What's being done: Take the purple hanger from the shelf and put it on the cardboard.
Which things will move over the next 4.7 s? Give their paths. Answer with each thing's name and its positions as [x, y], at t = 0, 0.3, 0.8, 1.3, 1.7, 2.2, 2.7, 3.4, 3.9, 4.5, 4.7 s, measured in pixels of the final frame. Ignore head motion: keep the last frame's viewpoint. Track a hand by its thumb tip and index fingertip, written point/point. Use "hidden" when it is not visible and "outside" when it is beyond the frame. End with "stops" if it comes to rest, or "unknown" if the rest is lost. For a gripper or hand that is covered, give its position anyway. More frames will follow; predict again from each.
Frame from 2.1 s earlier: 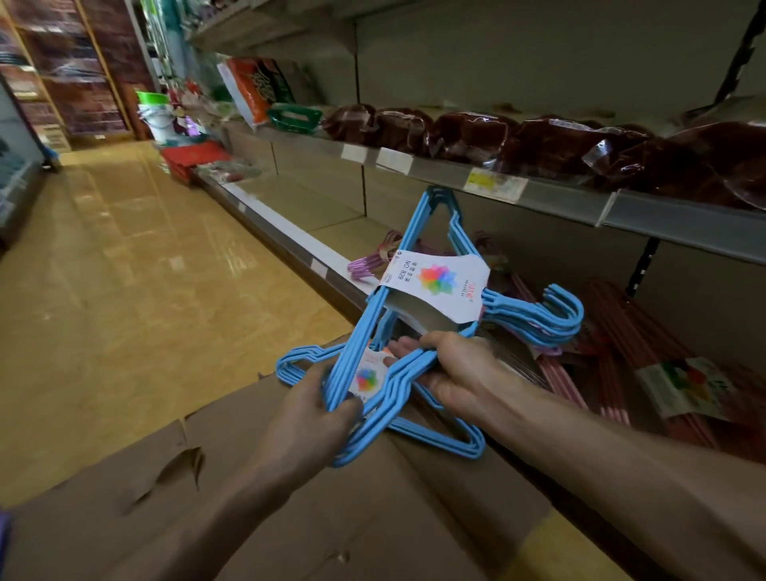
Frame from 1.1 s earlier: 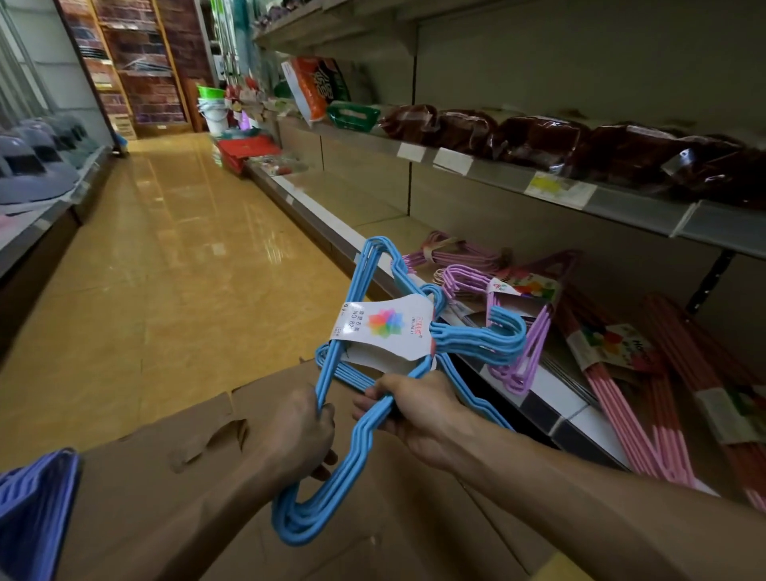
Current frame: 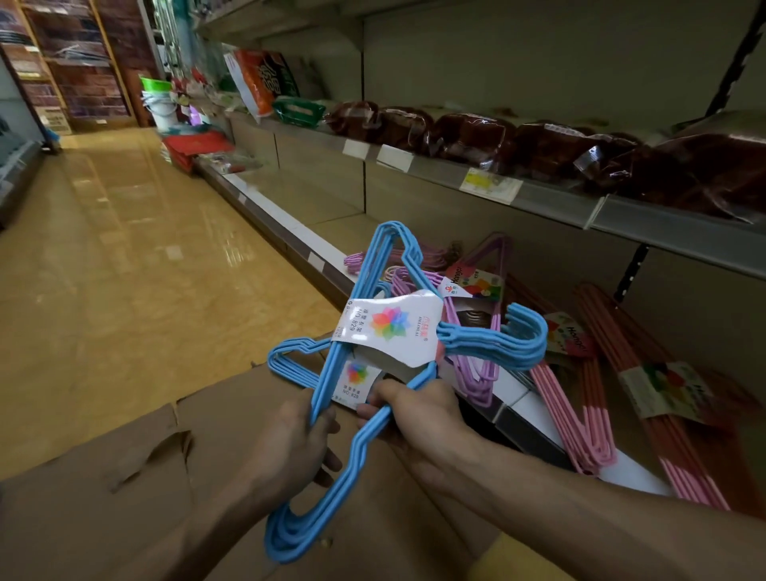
blue hanger bundle: [377, 341] [306, 316] [199, 359] [113, 403] [45, 488] outside outside outside outside stops
left hand: [334, 405]/[340, 412] [269, 390]/[282, 402] [192, 441]/[208, 458] [86, 500]/[117, 510] outside outside outside outside [38, 477]/[63, 454] [203, 410]/[216, 404] [219, 407]/[230, 400]
right hand: [372, 392]/[374, 379] [301, 336]/[308, 345] [183, 318]/[160, 339] [59, 380]/[42, 379] outside outside outside outside [211, 482]/[195, 490] [374, 371]/[379, 362] [392, 366]/[407, 361]

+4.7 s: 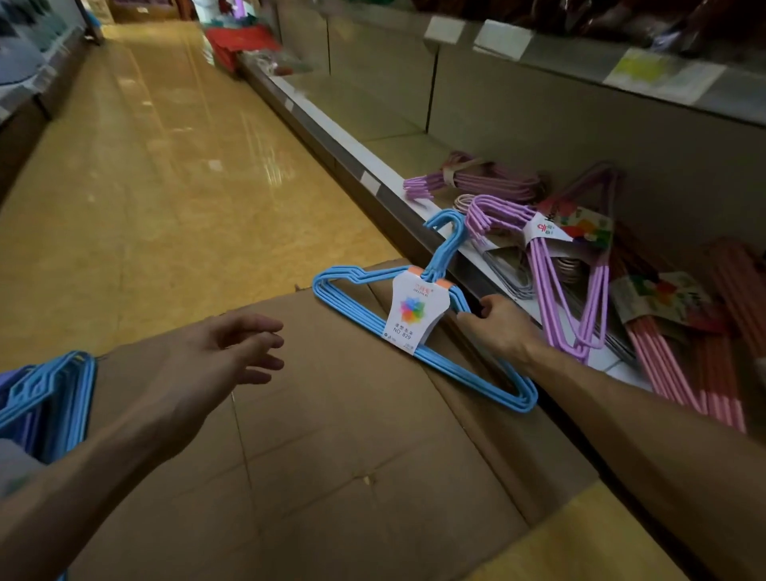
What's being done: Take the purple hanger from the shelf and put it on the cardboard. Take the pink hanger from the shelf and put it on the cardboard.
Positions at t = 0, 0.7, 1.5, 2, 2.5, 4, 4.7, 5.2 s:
blue hanger bundle: [414, 310] [408, 319] [294, 368] [211, 415] [137, 460] [44, 513] stops
purple hanger bundle: [570, 246] [570, 246] [570, 246] [570, 246] [570, 246] [570, 246] [570, 246] [599, 232]
left hand: [268, 333]/[281, 327] [317, 354]/[327, 345] [286, 273]/[275, 263] [175, 249]/[166, 267] [63, 303]/[68, 326] outside [210, 241]/[238, 235] [397, 191]/[422, 190]
right hand: [461, 310]/[476, 307] [449, 343]/[457, 340] [327, 382]/[346, 365] [172, 483]/[205, 460] [76, 534]/[74, 506] [78, 515]/[104, 516] [367, 351]/[359, 353] [542, 252]/[546, 249]

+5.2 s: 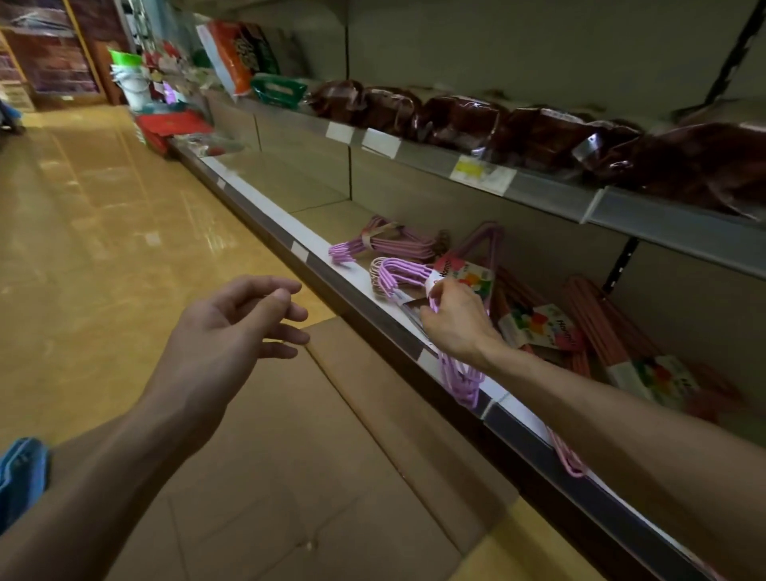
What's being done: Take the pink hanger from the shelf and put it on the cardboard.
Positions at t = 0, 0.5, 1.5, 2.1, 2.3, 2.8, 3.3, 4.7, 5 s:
purple hanger bundle: [461, 290] [463, 288] [439, 273] [312, 336] [284, 347] [233, 401] [177, 458] [66, 515] [56, 532]
left hand: [278, 292]/[299, 288] [327, 310]/[343, 304] [303, 321]/[314, 309] [268, 363]/[279, 293] [247, 371]/[242, 317] [182, 341]/[164, 286] [125, 437]/[171, 278] [5, 394]/[24, 340] outside
right hand: [426, 309]/[430, 305] [425, 312]/[435, 318] [444, 299]/[455, 305] [352, 351]/[367, 342] [333, 356]/[346, 338] [279, 302]/[275, 281] [231, 341]/[204, 323] outside outside

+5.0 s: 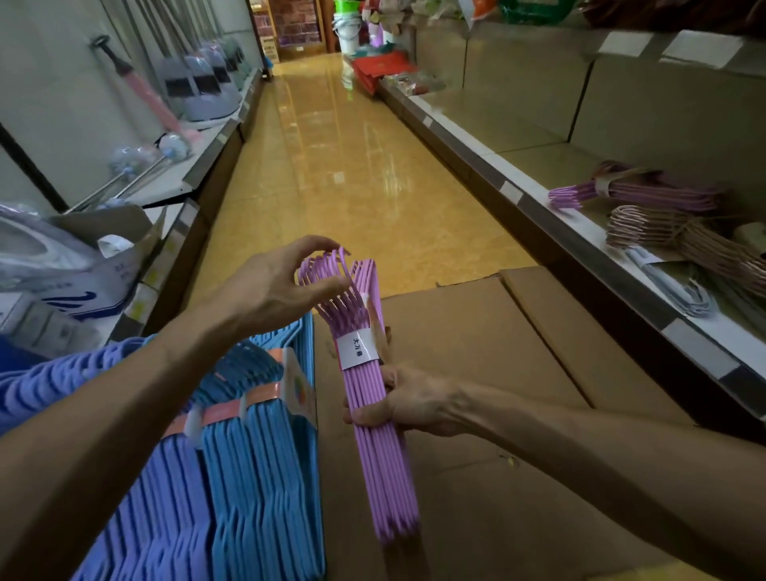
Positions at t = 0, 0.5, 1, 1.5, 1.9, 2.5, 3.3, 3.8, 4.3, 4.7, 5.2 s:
purple hanger bundle: [363, 363] [322, 402] [320, 412] [322, 392] stops
purple hanger bundle: [628, 188] [628, 188] [628, 188] [628, 188] [628, 188] [633, 185] [629, 186] [635, 159] [550, 166] [495, 169] [487, 190]
left hand: [353, 278]/[341, 245] [297, 333]/[288, 294] [306, 344]/[292, 311] [374, 314]/[374, 286] [503, 264]/[507, 243] [606, 216]/[614, 203] [634, 190]/[644, 182] [639, 192]/[645, 183] [532, 98]/[480, 129] [466, 124]/[467, 157] [433, 139]/[444, 158]
right hand: [353, 418]/[351, 403] [312, 449]/[312, 436] [314, 451]/[318, 444] [413, 374]/[412, 379] [565, 301]/[559, 308] [688, 211]/[689, 190] [697, 195]/[705, 195] [718, 182]/[711, 191] [677, 206]/[670, 214] [646, 238]/[639, 250] [540, 350]/[535, 304]

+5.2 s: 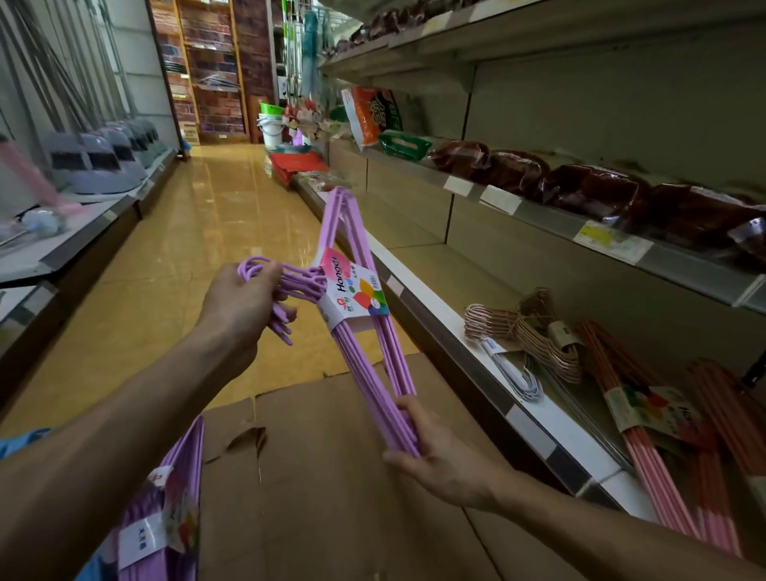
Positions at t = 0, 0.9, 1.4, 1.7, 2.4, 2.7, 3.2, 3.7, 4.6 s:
purple hanger bundle: [352, 294] [349, 427] [323, 420] [329, 400] [289, 428] [280, 443] [244, 464] [198, 504] [177, 532]
left hand: [274, 262]/[286, 277] [357, 363]/[370, 343] [324, 335]/[290, 280] [331, 341]/[326, 312] [307, 312]/[321, 307] [308, 332]/[326, 322] [228, 321]/[233, 366] [196, 399]/[197, 374] [177, 435]/[171, 412]
right hand: [379, 455]/[378, 407] [409, 451]/[393, 406] [362, 455]/[364, 445] [322, 433]/[334, 421] [283, 477]/[265, 462] [274, 500]/[251, 490] [240, 514]/[231, 495] [199, 553]/[192, 535] [174, 579]/[176, 559]

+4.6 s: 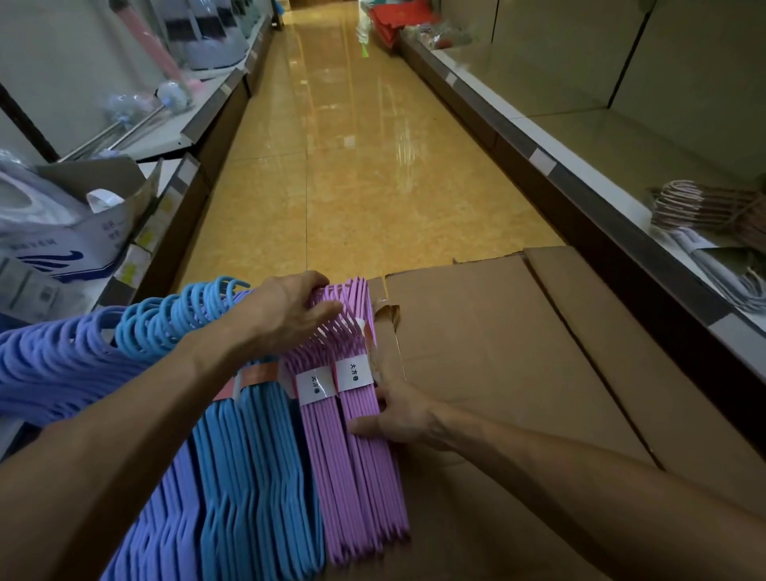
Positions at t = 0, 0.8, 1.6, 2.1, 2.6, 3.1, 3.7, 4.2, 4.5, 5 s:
purple hanger bundle: [357, 386] [425, 397] stops
left hand: [343, 298]/[330, 276] [554, 216]/[564, 208] outside outside outside outside outside [590, 161]/[631, 195] [514, 152]/[555, 186] [505, 80]/[510, 104]
right hand: [347, 422]/[344, 406] [572, 357]/[558, 361] outside outside outside outside outside outside outside [691, 286]/[703, 314]

